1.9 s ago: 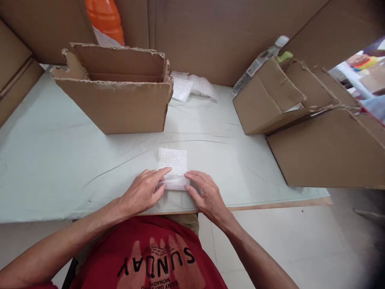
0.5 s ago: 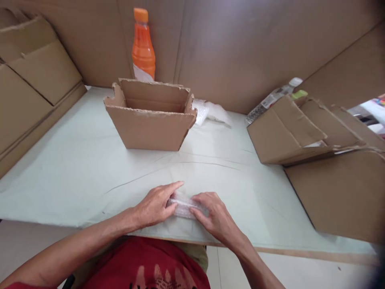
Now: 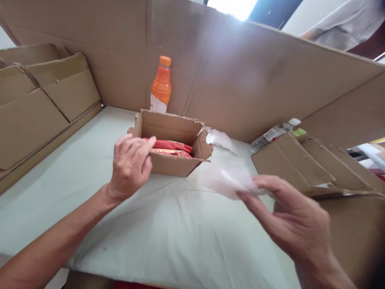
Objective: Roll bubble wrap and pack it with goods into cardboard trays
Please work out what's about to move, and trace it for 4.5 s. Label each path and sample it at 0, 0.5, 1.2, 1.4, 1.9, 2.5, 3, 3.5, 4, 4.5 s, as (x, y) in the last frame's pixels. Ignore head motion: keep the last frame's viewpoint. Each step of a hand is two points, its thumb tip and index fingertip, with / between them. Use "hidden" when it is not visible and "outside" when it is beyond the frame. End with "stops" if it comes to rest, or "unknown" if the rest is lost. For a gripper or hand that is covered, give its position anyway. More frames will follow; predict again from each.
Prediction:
cardboard tray with red snack packets: (171, 149) (167, 144) (168, 144) (168, 144) (210, 180) (209, 193) (356, 267) (326, 236) stops
bubble wrap sheet: (232, 180) (156, 134) (163, 133) (163, 133) (163, 133) (163, 133) (163, 133) (163, 133) hidden hidden
left hand: (147, 155)/(158, 136) (146, 164)/(157, 153) (139, 162)/(133, 140) (133, 164)/(123, 140) (163, 185)/(166, 165) (186, 209)/(176, 186) (209, 240)/(216, 230) (189, 236)/(197, 228) (166, 185)/(171, 180) (166, 184)/(172, 180)
right hand: (240, 188)/(244, 186) (169, 134)/(168, 136) (200, 134)/(196, 130) (214, 159)/(213, 148) (230, 215)/(236, 211) (244, 249)/(265, 207) outside outside (214, 160)/(225, 145) (210, 136)/(214, 134)

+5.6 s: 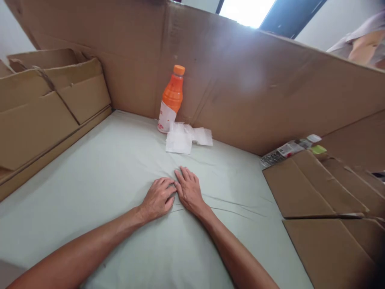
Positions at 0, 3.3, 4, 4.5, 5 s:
cardboard tray with white and blue snack bags: (30, 116) hidden hidden (163, 171) (177, 186)
bubble wrap sheet: hidden hidden (199, 137) (222, 202) (223, 202)
right hand: (178, 181)/(176, 171) (215, 144)/(211, 141) (208, 143)/(203, 142) (245, 226)/(243, 213) (245, 205)/(244, 195)

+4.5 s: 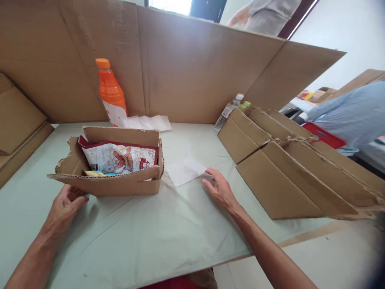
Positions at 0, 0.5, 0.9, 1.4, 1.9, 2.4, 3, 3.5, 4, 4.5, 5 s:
cardboard tray with white and blue snack bags: (114, 165) (117, 169) (117, 169) (117, 169) (117, 169) (117, 169) (117, 169) (117, 169) (117, 169) (108, 163) (127, 162)
bubble wrap sheet: (185, 170) (184, 168) (193, 172) (185, 170) (189, 198) (184, 196) (178, 204) (180, 224) (191, 147) (133, 166) (179, 171)
left hand: (90, 195)/(88, 179) (80, 221)/(75, 202) (140, 236)/(149, 225) (161, 233)/(172, 223) (182, 214)/(182, 192) (180, 226)/(187, 207) (173, 218)/(172, 201) (170, 237)/(171, 205) (77, 186)/(67, 160) (76, 190)/(51, 169) (83, 195)/(77, 178)
right hand: (204, 180)/(202, 171) (199, 164)/(199, 157) (196, 159)/(195, 154) (204, 191)/(196, 189) (210, 208)/(204, 200) (196, 220)/(186, 217) (190, 224)/(183, 218) (186, 238)/(180, 222) (177, 161)/(186, 168) (125, 162)/(123, 166) (159, 187)/(159, 171)

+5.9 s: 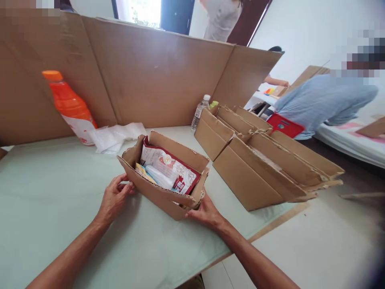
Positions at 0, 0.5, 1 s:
cardboard tray with white and blue snack bags: (167, 177) (192, 143) (203, 138)
left hand: (135, 180)/(132, 175) (178, 150)/(171, 141) (192, 151)/(187, 142)
right hand: (186, 212)/(192, 173) (199, 166)/(210, 154) (204, 170)/(209, 158)

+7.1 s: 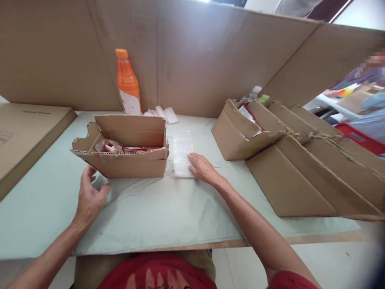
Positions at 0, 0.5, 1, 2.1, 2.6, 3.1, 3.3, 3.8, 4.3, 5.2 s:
bubble wrap sheet: (183, 154) (181, 170) (183, 186) (180, 189) (180, 192) (178, 196) (176, 212) (205, 184) (142, 143) (297, 188)
left hand: (107, 181)/(93, 164) (167, 212)/(165, 183) (171, 212)/(172, 190) (173, 213)/(180, 197) (174, 213)/(179, 193) (169, 204)/(159, 183) (171, 209)/(159, 185) (127, 173)/(119, 148) (105, 170)/(112, 153) (107, 167)/(101, 154)
right hand: (190, 166)/(185, 159) (195, 204)/(187, 193) (201, 209)/(199, 190) (192, 213)/(184, 207) (189, 212)/(184, 205) (188, 210)/(183, 202) (186, 215)/(181, 204) (201, 187)/(199, 181) (140, 137)/(143, 140) (159, 167)/(159, 155)

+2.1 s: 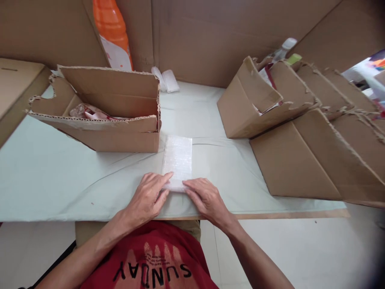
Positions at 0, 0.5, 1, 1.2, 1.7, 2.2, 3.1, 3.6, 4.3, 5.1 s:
cardboard tray with dark red snack packets: (105, 112) (105, 112) (105, 112) (105, 112) (105, 112) (98, 110) (117, 114) (265, 170) (285, 166) (285, 166)
bubble wrap sheet: (177, 165) (178, 168) (176, 171) (172, 186) (204, 161) (136, 114) (311, 169) stops
left hand: (167, 189)/(175, 174) (168, 188)/(174, 170) (163, 180)/(154, 158) (164, 185)/(154, 160) (109, 145)/(84, 108) (82, 140)/(84, 118) (90, 138)/(84, 123) (203, 162)/(215, 145) (227, 185)/(236, 170) (189, 221)/(200, 208)
right hand: (187, 188)/(178, 183) (184, 187)/(179, 180) (182, 186)/(178, 178) (180, 191)/(176, 180) (199, 164)/(197, 157) (129, 103)/(133, 107) (152, 140)/(154, 127) (270, 210)/(272, 210) (252, 216)/(249, 205) (240, 225)/(238, 214)

